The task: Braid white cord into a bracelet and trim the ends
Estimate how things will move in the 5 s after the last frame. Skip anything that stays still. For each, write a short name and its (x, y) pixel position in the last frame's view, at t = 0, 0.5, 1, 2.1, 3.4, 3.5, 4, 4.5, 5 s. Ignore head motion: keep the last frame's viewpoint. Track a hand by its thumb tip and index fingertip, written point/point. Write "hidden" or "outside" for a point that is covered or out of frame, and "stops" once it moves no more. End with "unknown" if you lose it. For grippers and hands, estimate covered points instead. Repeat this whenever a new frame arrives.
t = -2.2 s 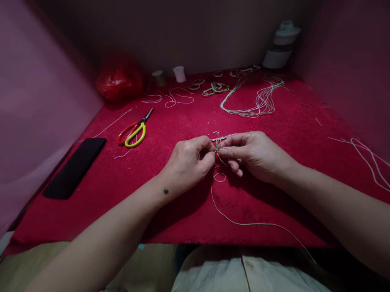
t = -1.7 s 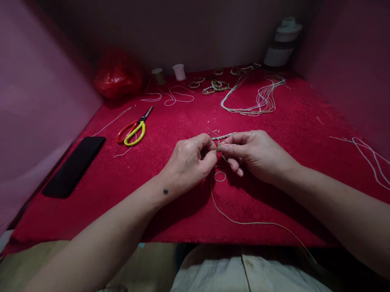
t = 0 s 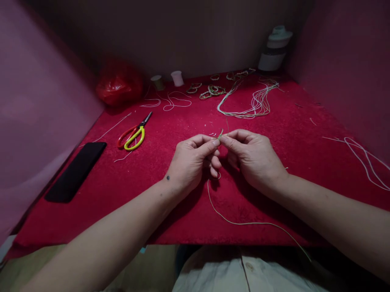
left hand: (222, 142)/(218, 147) (221, 143)/(216, 150) (221, 144)/(217, 143) (220, 144)/(217, 148) (216, 146)/(210, 148) (216, 145)/(210, 147) (218, 146)/(212, 149) (217, 146)/(212, 148) (218, 146)/(214, 150)
right hand: (220, 136)/(223, 144) (218, 139)/(221, 148) (218, 140)/(222, 151) (218, 140)/(220, 151) (220, 135)/(221, 140) (219, 137)/(220, 144) (216, 149)/(220, 154) (224, 142)/(227, 151) (225, 148)/(227, 156)

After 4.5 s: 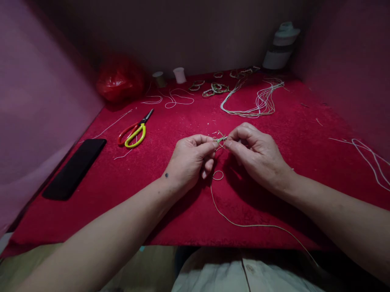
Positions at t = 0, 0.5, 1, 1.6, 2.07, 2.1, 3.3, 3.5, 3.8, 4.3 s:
left hand: (221, 145)/(215, 147) (222, 145)/(218, 149) (222, 149)/(219, 151) (222, 149)/(218, 152) (219, 145)/(215, 150) (218, 145)/(215, 150) (222, 147)/(218, 153) (221, 149)/(216, 153) (223, 149)/(218, 153) (226, 150)/(218, 157)
right hand: (228, 141)/(232, 150) (229, 147)/(232, 156) (218, 145)/(226, 152) (220, 141)/(227, 152) (222, 149)/(226, 146) (221, 149)/(226, 146) (219, 144)/(222, 149) (217, 150)/(223, 146) (216, 150)/(226, 148) (219, 152)/(229, 150)

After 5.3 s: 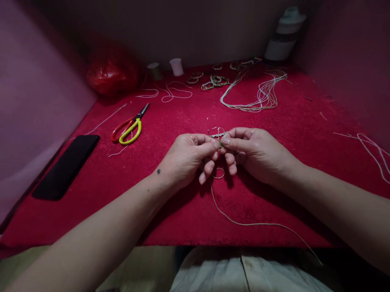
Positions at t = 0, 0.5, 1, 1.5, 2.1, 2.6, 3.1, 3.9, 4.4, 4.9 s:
small green braided cord piece: (219, 143) (218, 137) (215, 132) (220, 135) (219, 141) (218, 140) (220, 138) (219, 140) (224, 147) (225, 149)
left hand: (223, 145)/(220, 155) (218, 139)/(214, 147) (216, 134)/(212, 144) (221, 138)/(217, 147) (218, 140)/(217, 149) (220, 142)/(217, 149) (220, 140)/(216, 151) (220, 143)/(215, 154) (223, 147)/(219, 156) (221, 155)/(222, 158)
right hand: (220, 141)/(225, 146) (226, 137)/(225, 137) (222, 135)/(224, 133) (218, 141)/(224, 144) (219, 147)/(223, 146) (217, 143)/(225, 142) (223, 137)/(229, 139) (221, 135)/(228, 140) (224, 133)/(224, 134) (224, 138)/(225, 145)

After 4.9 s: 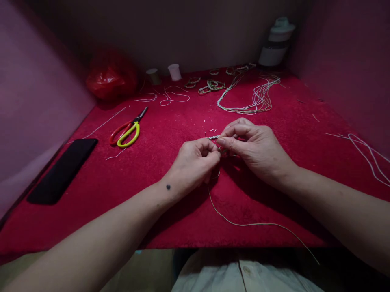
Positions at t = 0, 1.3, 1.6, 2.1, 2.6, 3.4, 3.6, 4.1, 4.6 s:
small green braided cord piece: (221, 150) (215, 142) (216, 143) (216, 143) (215, 144) (213, 140) (218, 142) (223, 152) (221, 144)
left hand: (218, 157)/(218, 159) (217, 146)/(213, 151) (220, 148)/(215, 154) (218, 146)/(212, 151) (217, 145)/(211, 151) (214, 140)/(209, 148) (217, 142)/(211, 150) (221, 152)/(219, 157) (220, 146)/(215, 152)
right hand: (220, 140)/(221, 146) (216, 142)/(220, 152) (217, 143)/(222, 152) (214, 147)/(220, 151) (217, 148)/(217, 153) (219, 150)/(224, 156) (228, 128)/(230, 136) (220, 147)/(224, 150) (230, 129)/(228, 139)

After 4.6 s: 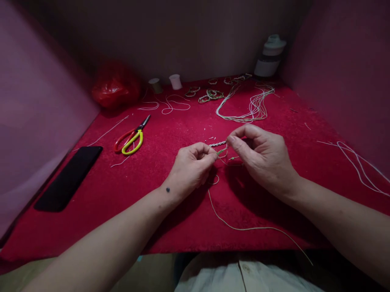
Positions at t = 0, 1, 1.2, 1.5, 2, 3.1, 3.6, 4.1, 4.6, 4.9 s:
left hand: (220, 154)/(216, 160) (220, 150)/(213, 153) (216, 150)/(211, 153) (213, 152)/(210, 153) (215, 156)/(219, 157) (218, 161)/(213, 161) stops
right hand: (229, 139)/(228, 148) (217, 154)/(220, 160) (217, 152)/(222, 156) (219, 152)/(223, 154) (216, 151)/(224, 157) (220, 159)/(229, 158) (222, 160)/(230, 157) (219, 160)/(228, 158) (215, 160)/(228, 159) (216, 159)/(228, 158)

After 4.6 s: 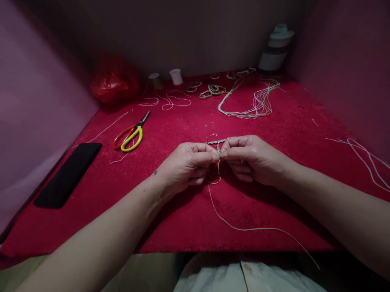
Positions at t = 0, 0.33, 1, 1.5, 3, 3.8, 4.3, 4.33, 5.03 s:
small green braided cord piece: (219, 152) (219, 152) (220, 153) (219, 153) (220, 154) (220, 153) (220, 154) (220, 154) (222, 160)
right hand: (216, 158)/(230, 157) (217, 156)/(230, 156) (220, 155)/(231, 156) (219, 152)/(230, 155) (217, 156)/(226, 153) (216, 157)/(226, 154) (221, 157)/(227, 155) (221, 158)/(227, 156) (228, 164)/(234, 160)

